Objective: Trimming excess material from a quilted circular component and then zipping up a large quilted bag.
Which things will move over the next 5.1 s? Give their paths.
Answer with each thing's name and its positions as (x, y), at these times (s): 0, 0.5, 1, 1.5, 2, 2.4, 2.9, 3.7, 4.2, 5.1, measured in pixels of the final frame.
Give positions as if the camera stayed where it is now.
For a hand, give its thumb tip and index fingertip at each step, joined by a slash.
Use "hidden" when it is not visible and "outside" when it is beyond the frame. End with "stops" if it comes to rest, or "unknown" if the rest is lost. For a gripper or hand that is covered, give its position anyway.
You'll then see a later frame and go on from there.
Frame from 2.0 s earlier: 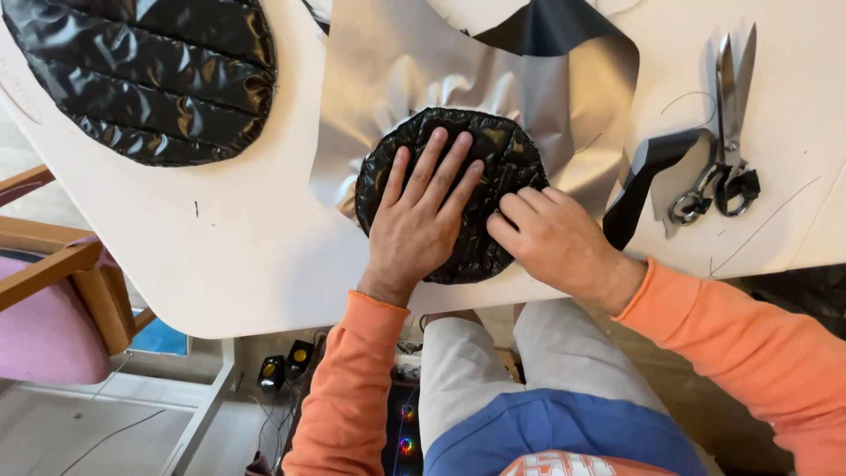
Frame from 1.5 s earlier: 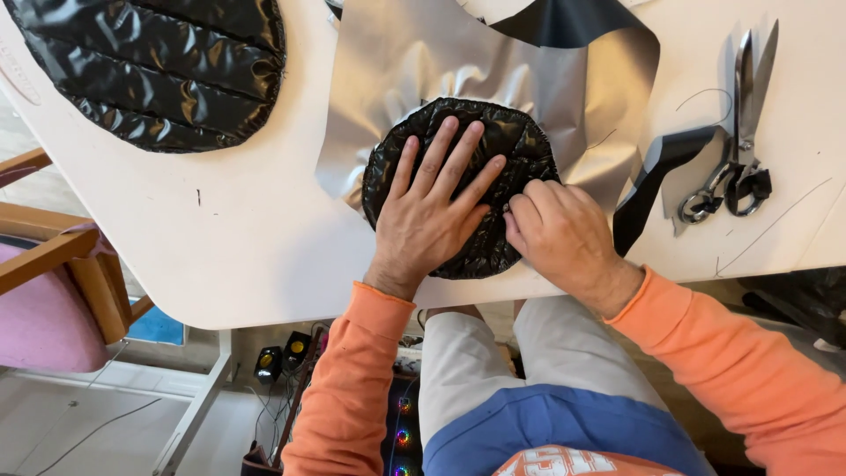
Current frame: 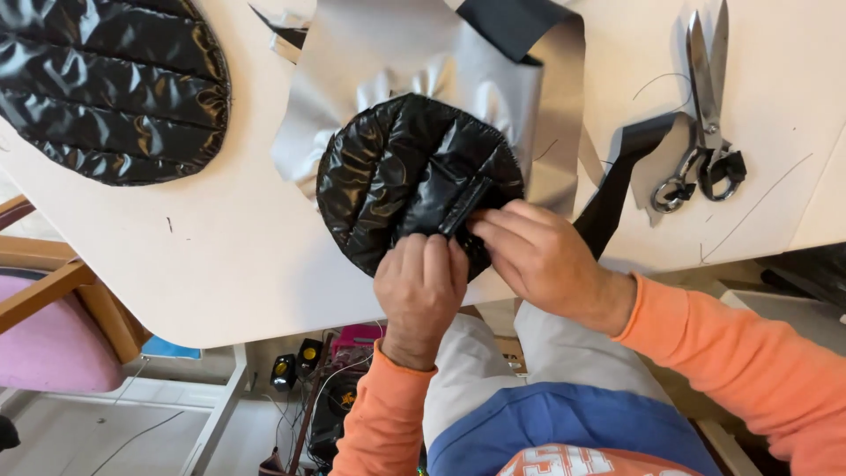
round black quilted panel: (419, 188) (403, 227) (414, 246) (443, 221) (413, 183) (415, 181) (416, 180) (418, 178) (412, 181) (468, 284)
left hand: (449, 241)/(442, 250) (486, 279)/(480, 276) (479, 289)/(477, 294) (373, 275)/(301, 241) (361, 224)/(288, 215) (434, 245)/(414, 205) (436, 245)/(416, 202) (435, 246)/(415, 202) (434, 245)/(414, 202) (433, 336)/(405, 315)
right hand: (483, 240)/(469, 225) (465, 237)/(448, 227) (473, 228)/(451, 222) (491, 232)/(467, 218) (497, 264)/(492, 252) (450, 247)/(453, 238) (452, 247)/(461, 240) (456, 251)/(462, 248) (497, 173)/(510, 170) (644, 253)/(645, 229)

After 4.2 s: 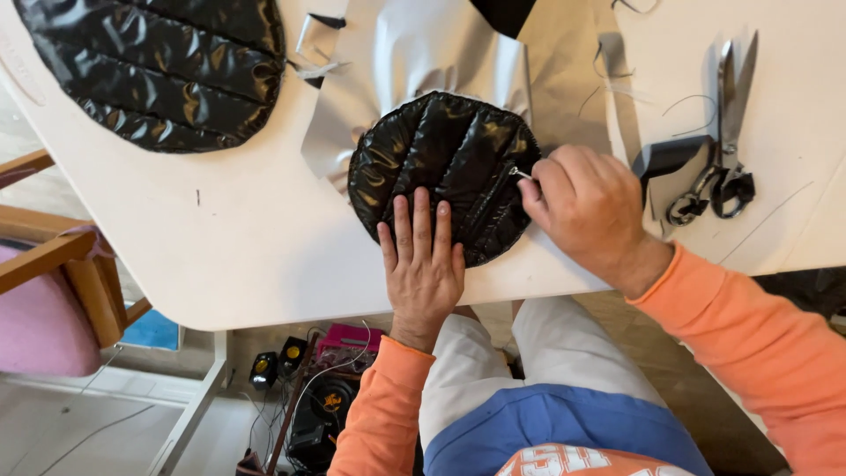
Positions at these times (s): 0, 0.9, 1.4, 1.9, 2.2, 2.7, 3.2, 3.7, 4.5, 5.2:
round black quilted panel: (444, 178) (505, 277) outside hidden hidden hidden hidden hidden hidden hidden
large metal scissors with black handles: (728, 145) (728, 145) (711, 135) (776, 167) outside hidden hidden hidden hidden outside
left hand: (459, 242)/(444, 199) (467, 327)/(440, 305) outside unknown
right hand: (529, 176)/(540, 174) (666, 258)/(666, 236) (698, 214)/(729, 186) (801, 207)/(772, 205) outside unknown

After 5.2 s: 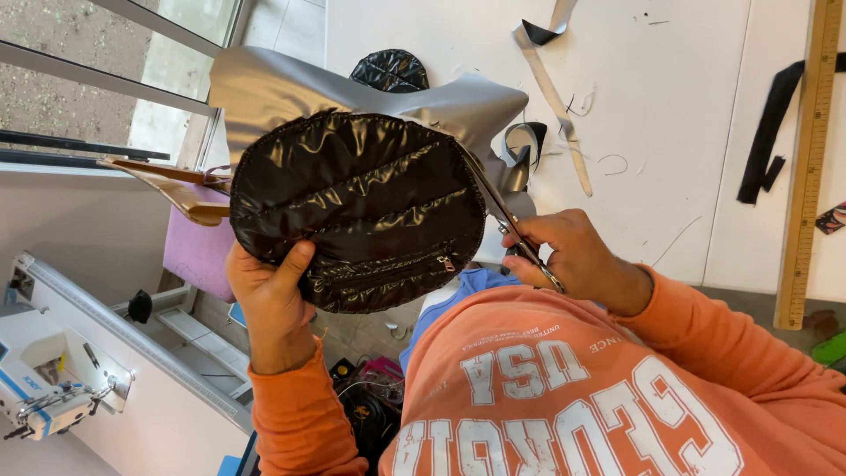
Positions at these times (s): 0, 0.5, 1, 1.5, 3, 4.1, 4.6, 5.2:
round black quilted panel: (357, 212) (384, 222) (374, 225) (391, 232) (396, 229) (397, 237) (389, 241) (388, 242)
large metal scissors with black handles: (506, 222) (514, 214) (514, 221) (511, 220) (516, 224) (514, 228) (514, 240) (513, 241)
left hand: (311, 237)/(288, 220) (336, 237)/(317, 220) (326, 232)/(309, 215) (344, 239)/(330, 221) (353, 234)/(339, 215) (355, 237)/(339, 216) (344, 240)/(332, 217) (341, 241)/(331, 216)
right hand: (506, 259)/(509, 248) (514, 247)/(521, 241) (517, 257)/(521, 246) (511, 258)/(511, 247) (512, 260)/(514, 251) (513, 263)/(516, 254) (515, 269)/(517, 258) (515, 285)/(515, 273)

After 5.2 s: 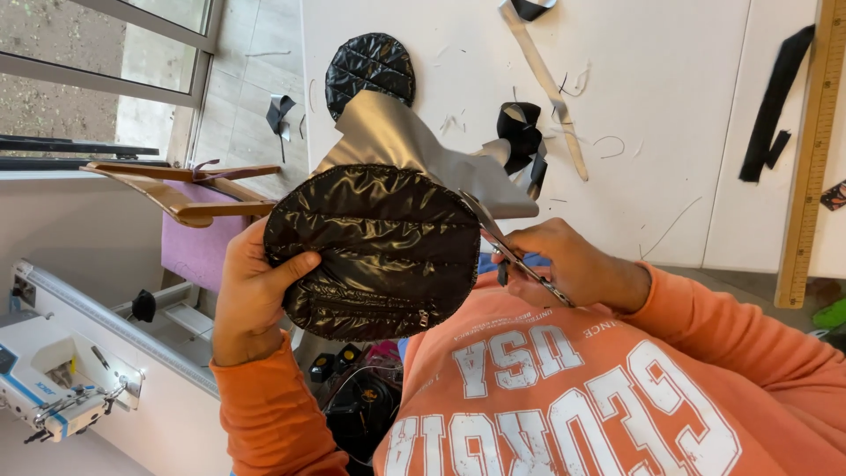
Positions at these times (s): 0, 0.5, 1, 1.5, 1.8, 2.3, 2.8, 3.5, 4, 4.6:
round black quilted panel: (371, 251) (368, 252) (366, 256) (373, 264) (369, 251) (398, 171) (359, 181) (348, 203) (350, 210) (364, 220)
large metal scissors with black handles: (501, 245) (497, 243) (501, 247) (501, 243) (490, 236) (495, 192) (507, 200) (498, 209) (499, 211) (507, 219)
left hand: (322, 255)/(311, 229) (327, 256)/(311, 237) (321, 256)/(307, 235) (333, 261)/(322, 234) (315, 260)/(303, 201) (373, 236)/(362, 203) (346, 245)/(280, 222) (325, 260)/(266, 239) (320, 266)/(266, 242) (322, 270)/(281, 243)
right hand: (504, 291)/(504, 277) (503, 279)/(503, 263) (506, 279)/(508, 268) (503, 276)/(500, 257) (498, 273)/(499, 262) (480, 244)/(483, 237) (492, 249)/(495, 235) (491, 261)/(494, 247) (495, 263)/(500, 251) (507, 262)/(511, 253)

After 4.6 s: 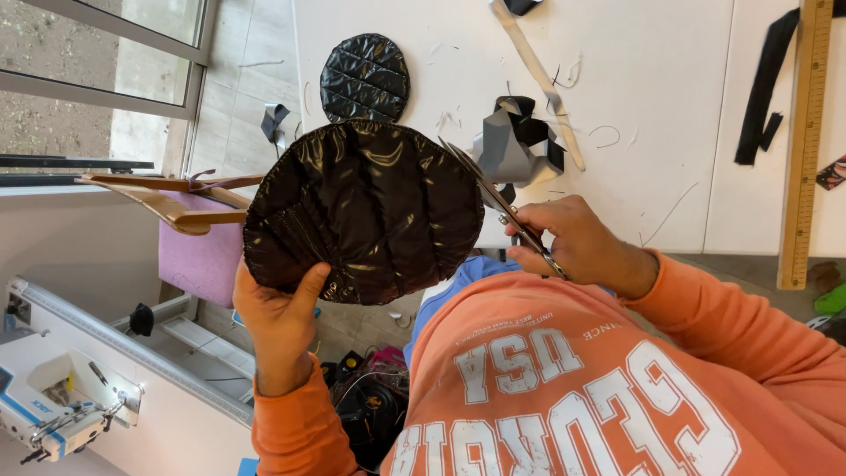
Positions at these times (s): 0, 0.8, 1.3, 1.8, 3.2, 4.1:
round black quilted panel: (364, 212) (331, 198) (419, 196) (619, 211) (708, 396) outside
large metal scissors with black handles: (506, 212) (647, 115) (661, 181) (649, 173) stops
silver and black fabric scraps: (518, 143) (518, 143) (518, 143) (518, 143) (615, 293) outside
left hand: (324, 263)/(281, 236) (311, 233)/(274, 210) (412, 217)/(384, 197) (518, 247)/(529, 174) (553, 275)/(567, 270) outside
right hand: (509, 249)/(512, 239) (628, 155)/(649, 150) (654, 215)/(668, 206) (669, 206)/(673, 196) (726, 422)/(725, 421) outside

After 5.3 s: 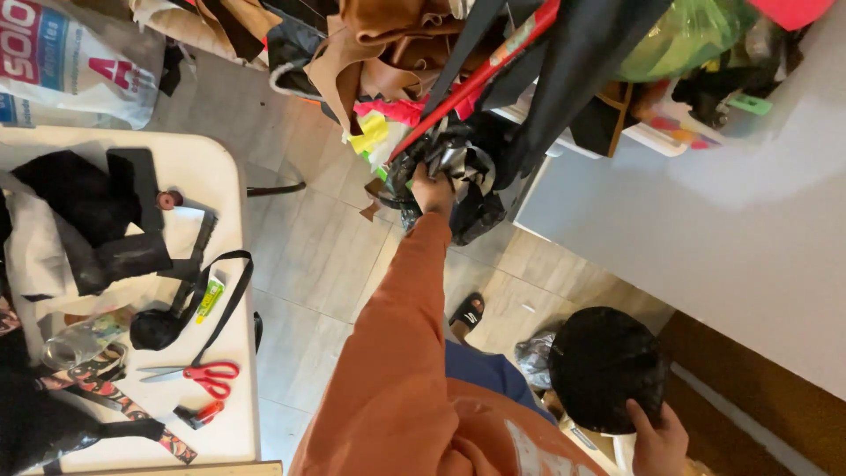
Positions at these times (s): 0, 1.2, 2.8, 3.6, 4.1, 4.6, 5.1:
round black quilted panel: (607, 369) (427, 406) outside stops
silver and black fabric scraps: (453, 159) (474, 404) hidden hidden hidden hidden hidden
large black quilted bag with patterned strap: (40, 423) (40, 423) outside hidden hidden outside outside
left hand: (436, 175)/(434, 161) outside outside outside outside outside outside
right hand: (632, 402)/(636, 408) outside/(460, 475) outside unknown

